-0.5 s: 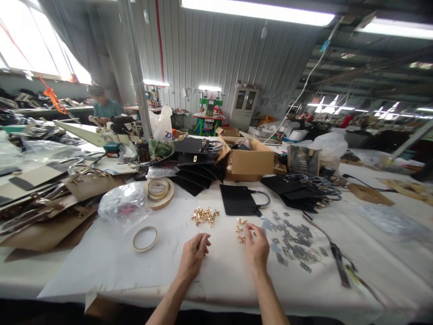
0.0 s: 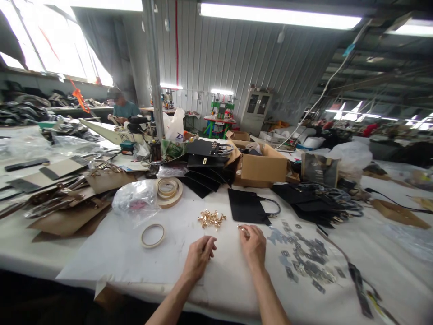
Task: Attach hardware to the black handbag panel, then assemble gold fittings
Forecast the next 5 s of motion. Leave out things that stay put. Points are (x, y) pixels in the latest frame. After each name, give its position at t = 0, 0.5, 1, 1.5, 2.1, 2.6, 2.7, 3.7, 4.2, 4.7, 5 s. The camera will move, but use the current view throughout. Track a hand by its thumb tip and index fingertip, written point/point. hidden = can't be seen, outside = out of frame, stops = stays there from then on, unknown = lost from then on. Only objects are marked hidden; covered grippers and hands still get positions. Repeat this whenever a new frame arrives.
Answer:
left hand: (215, 239)/(219, 242) (174, 256)/(179, 244) (156, 255)/(162, 240) (160, 246)/(164, 239) (164, 245)/(166, 244) (163, 243)/(168, 242) (163, 242)/(167, 242) (165, 241)/(170, 227) (210, 238)/(214, 228) (220, 231)/(223, 232) (218, 230)/(219, 233)
right hand: (243, 228)/(243, 227) (239, 242)/(239, 234) (164, 244)/(165, 232) (167, 245)/(164, 239) (168, 245)/(166, 244) (172, 244)/(166, 244) (171, 243)/(166, 242) (224, 249)/(223, 252) (224, 256)/(223, 258) stops

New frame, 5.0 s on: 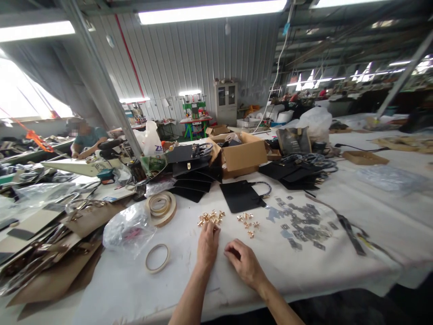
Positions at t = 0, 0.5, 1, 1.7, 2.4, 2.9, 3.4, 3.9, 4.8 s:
small gold fitting: (214, 225) (214, 234) (207, 230) (220, 236) stops
left hand: (217, 231)/(219, 233) (217, 237)/(218, 232) (210, 231)/(210, 227) (216, 238)/(217, 235) (218, 240)/(217, 240) (215, 236)/(217, 235) (217, 238)/(218, 243) (221, 241)/(217, 239) (222, 242)/(216, 235)
right hand: (227, 251)/(227, 255) (228, 249)/(229, 251) (227, 231)/(227, 230) (224, 236)/(225, 236) (222, 238)/(222, 238) (226, 234)/(224, 230) (220, 239)/(218, 236) (224, 235)/(219, 233) (225, 235)/(220, 235)

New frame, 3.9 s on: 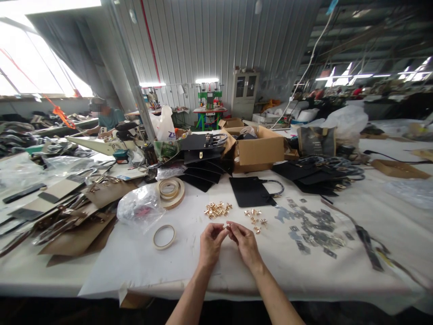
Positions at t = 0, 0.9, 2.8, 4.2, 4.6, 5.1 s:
left hand: (228, 231)/(224, 228) (229, 232)/(223, 224) (172, 254)/(177, 238) (174, 248)/(177, 246) (175, 249)/(176, 245) (172, 245)/(176, 244)
right hand: (232, 226)/(226, 223) (233, 226)/(227, 225) (233, 246)/(234, 238) (176, 247)/(177, 247) (174, 249)/(175, 245) (176, 245)/(173, 242)

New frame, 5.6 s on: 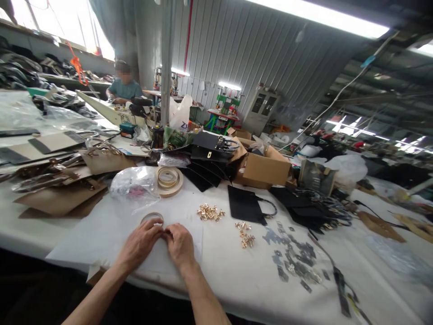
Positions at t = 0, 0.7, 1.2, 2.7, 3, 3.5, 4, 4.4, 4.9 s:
small gold fitting: hidden hidden hidden (225, 209) (215, 226) (217, 228) (216, 230) stops
left hand: (162, 232)/(164, 232) (164, 230)/(164, 230) (164, 231)/(168, 223) (227, 212)/(227, 209) (213, 224)/(213, 222) (214, 230)/(212, 225) (215, 231)/(215, 226) (216, 233)/(216, 228) (214, 229)/(215, 225)
right hand: (164, 234)/(163, 233) (163, 241)/(162, 241) (218, 246)/(217, 250) (238, 256)/(235, 259) (234, 248)/(232, 251) (223, 231)/(222, 228) stops

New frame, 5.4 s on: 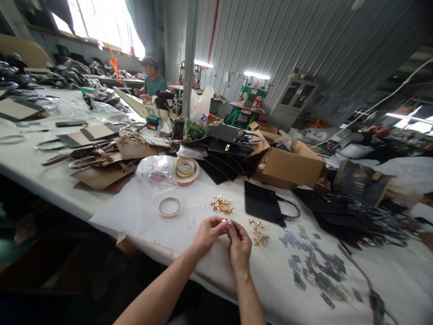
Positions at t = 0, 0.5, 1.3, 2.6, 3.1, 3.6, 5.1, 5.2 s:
small gold fitting: (228, 223) (229, 226) (228, 224) (267, 243) (262, 244) hidden hidden hidden
left hand: (229, 222)/(229, 224) (229, 221)/(228, 227) (231, 227)/(226, 221) (232, 227)/(231, 225) (233, 244)/(238, 244) (176, 216)/(185, 207) (171, 220)/(179, 214) (173, 219)/(180, 215)
right hand: (229, 226)/(230, 221) (233, 225)/(230, 220) (233, 225)/(229, 222) (268, 246)/(266, 243) (264, 247)/(263, 244) unknown

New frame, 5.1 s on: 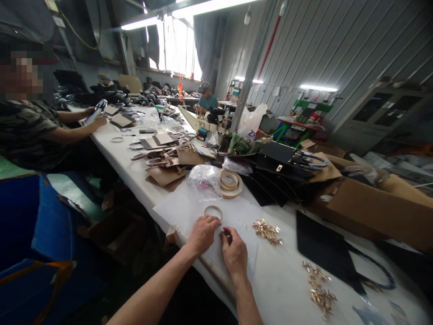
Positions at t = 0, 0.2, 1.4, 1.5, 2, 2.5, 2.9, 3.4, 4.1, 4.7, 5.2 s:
left hand: (215, 229)/(223, 225) (217, 229)/(224, 227) (223, 229)/(225, 228) (223, 229)/(225, 227) (222, 225)/(225, 229) (223, 227)/(225, 230) (225, 226)/(225, 227) (225, 228)/(229, 228) (281, 240)/(285, 235) (294, 243)/(297, 244) (281, 256)/(280, 252)
right hand: (224, 233)/(222, 229) (225, 232)/(223, 229) (227, 231)/(225, 228) (227, 231)/(224, 228) (229, 231)/(225, 228) (229, 232)/(226, 229) (226, 237)/(223, 235) (297, 285)/(290, 285) (303, 310)/(293, 308) (296, 304)/(287, 301) (299, 283)/(294, 283)

